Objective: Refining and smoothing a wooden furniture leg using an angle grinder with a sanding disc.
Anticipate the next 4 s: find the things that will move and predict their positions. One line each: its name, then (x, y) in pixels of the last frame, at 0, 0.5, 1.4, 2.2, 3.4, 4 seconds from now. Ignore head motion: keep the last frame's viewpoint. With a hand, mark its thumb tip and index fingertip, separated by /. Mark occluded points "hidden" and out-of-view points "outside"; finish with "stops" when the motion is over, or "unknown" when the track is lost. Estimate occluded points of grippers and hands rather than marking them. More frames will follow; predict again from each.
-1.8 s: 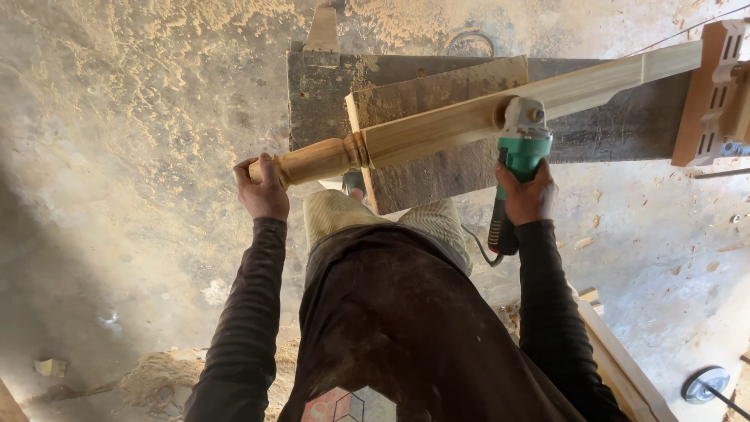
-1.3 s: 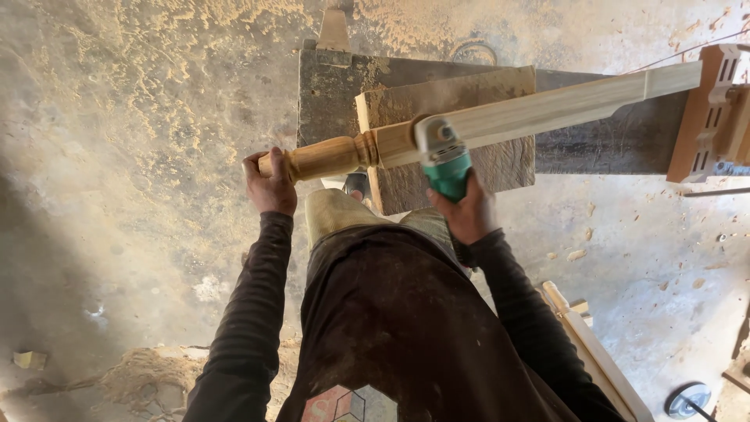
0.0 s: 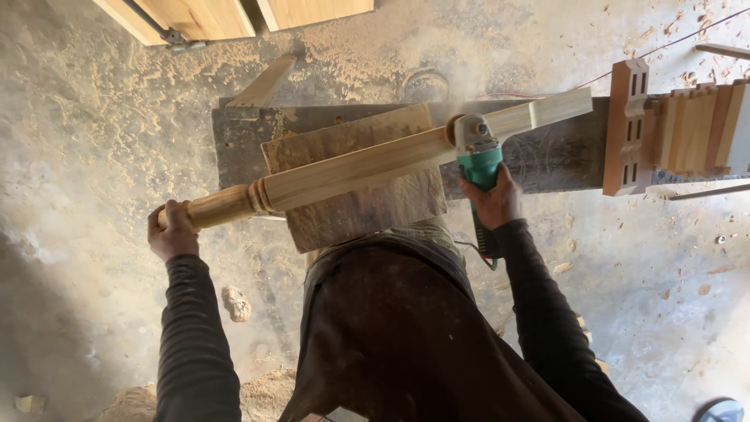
green angle grinder: (480, 173) (558, 162) (469, 203) (354, 242) (397, 225) (541, 186)
right hand: (463, 183)/(485, 167) (540, 168)/(558, 162) (450, 213)/(469, 197) (337, 253)/(358, 235) (384, 242)/(401, 216) (522, 192)/(536, 184)

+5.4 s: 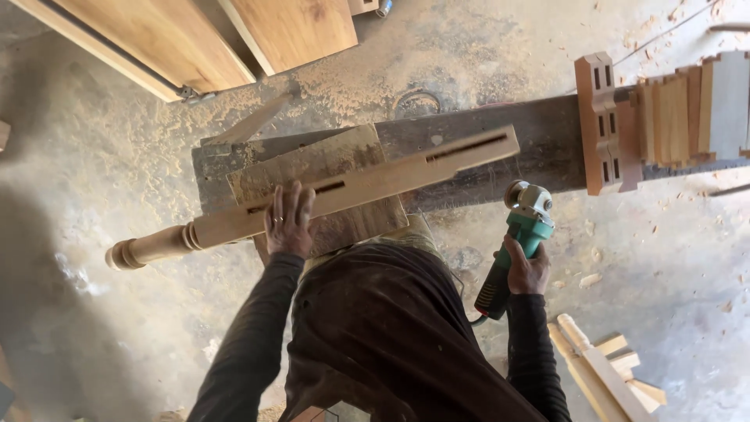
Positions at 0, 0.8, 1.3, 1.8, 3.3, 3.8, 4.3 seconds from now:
turned wooden furniture leg: (322, 197) (306, 197) (301, 197) (302, 193) (289, 200) stops
green angle grinder: (520, 240) (408, 228) (511, 209) (440, 209) (374, 215) (416, 211) (471, 199)
left hand: (326, 218)/(308, 187) (282, 224)/(254, 189) (281, 226)/(253, 190) (279, 222)/(252, 187) (279, 222)/(255, 192) stops
right hand: (509, 239)/(513, 236) (397, 242)/(419, 214) (493, 209)/(510, 207) (425, 220)/(446, 207) (362, 231)/(384, 200) (400, 222)/(422, 209) (453, 207)/(475, 197)

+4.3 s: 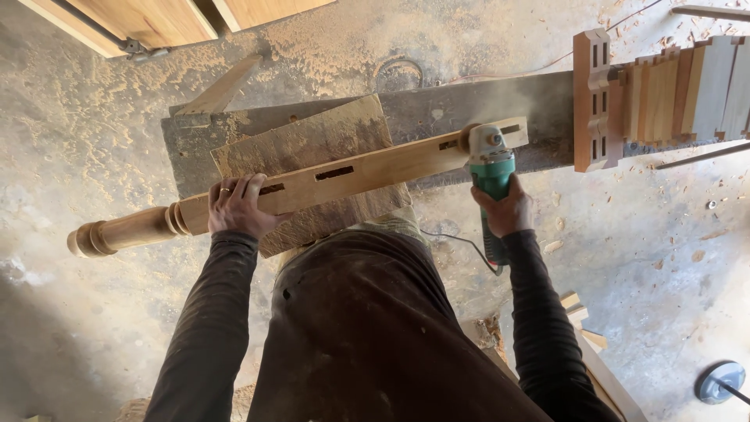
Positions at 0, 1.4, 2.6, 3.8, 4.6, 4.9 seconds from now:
green angle grinder: (492, 183) (427, 207) (409, 222) (520, 173) (395, 215) (438, 201)
left hand: (293, 216)/(261, 180) (290, 216)/(259, 178) (290, 212)/(258, 178) (294, 215)/(260, 178) (266, 222)/(239, 183) (264, 219)/(238, 183)
right hand: (475, 191)/(495, 180) (409, 217)/(432, 205) (392, 235)/(415, 223) (501, 177)/(517, 171) (381, 231)/(401, 209) (419, 212)/(438, 199)

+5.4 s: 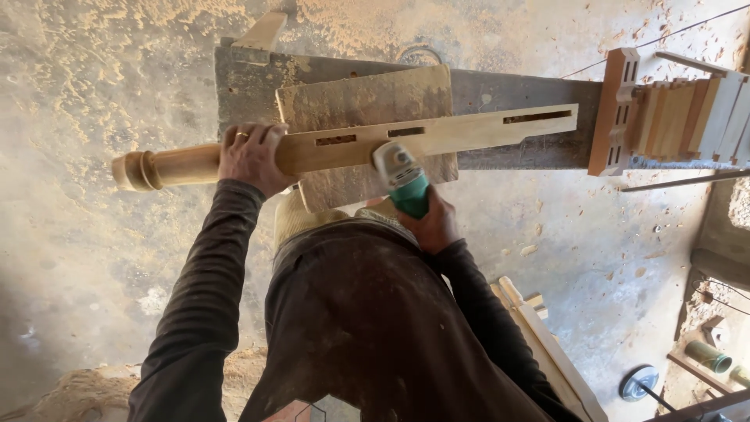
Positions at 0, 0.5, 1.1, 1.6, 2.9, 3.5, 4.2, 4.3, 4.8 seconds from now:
turned wooden furniture leg: (352, 145) (353, 142) (353, 140) (360, 139) (356, 140) (360, 137) (356, 133) (352, 134) (367, 134)
green angle grinder: (410, 195) (429, 192) (539, 189) (539, 174) (550, 142) (461, 159) (380, 166) (377, 167) (406, 167)
left hand: (302, 179)/(282, 128) (289, 176)/(272, 127) (303, 179)/(282, 127) (307, 176)/(284, 126) (305, 177)/(277, 130) (314, 169)/(296, 127) (267, 164)/(246, 138) (267, 162)/(243, 144) (244, 182)/(222, 137)
right hand: (397, 213)/(414, 185) (411, 204)/(429, 187) (523, 190)/(531, 186) (524, 186)/(540, 177) (532, 152)/(542, 141) (445, 171)/(464, 154) (366, 181)/(386, 163) (362, 186)/(381, 162) (389, 178)/(408, 160)

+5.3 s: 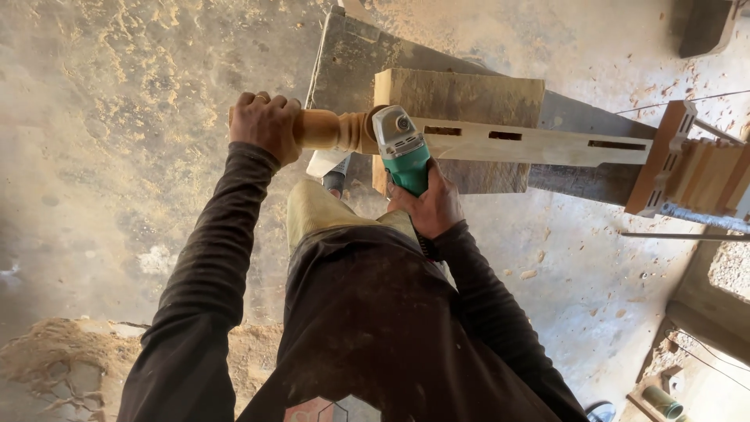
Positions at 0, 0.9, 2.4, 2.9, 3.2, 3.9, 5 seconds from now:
green angle grinder: (407, 166) (407, 180) (464, 197) (416, 197) (470, 195) (464, 192) (532, 181)
right hand: (393, 187)/(408, 161) (392, 199)/(411, 173) (445, 207)/(467, 198) (403, 217)/(427, 181) (446, 207)/(468, 192) (444, 208)/(465, 194) (513, 183)/(529, 177)

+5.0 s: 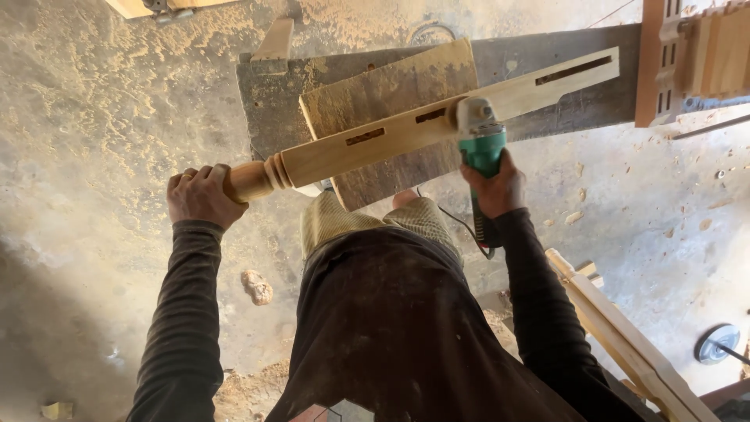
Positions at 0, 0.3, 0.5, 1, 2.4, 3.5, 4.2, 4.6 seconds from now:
turned wooden furniture leg: (389, 137) (385, 138) (386, 138) (390, 139) (402, 141) (408, 135) stops
green angle grinder: (483, 158) (468, 151) (427, 164) (341, 193) (603, 114) (500, 158) (627, 110) (584, 127)
left hand: (241, 197)/(224, 175) (238, 196)/(223, 177) (236, 192)/(226, 177) (234, 189)/(226, 168) (380, 168)/(337, 131) (383, 161)/(342, 126) stops
right hand: (462, 168)/(481, 154) (451, 161)/(469, 147) (412, 180)/(432, 161) (336, 220)/(346, 175) (585, 124)/(599, 114) (491, 175)/(505, 148) (611, 116)/(622, 111) (569, 135)/(582, 128)

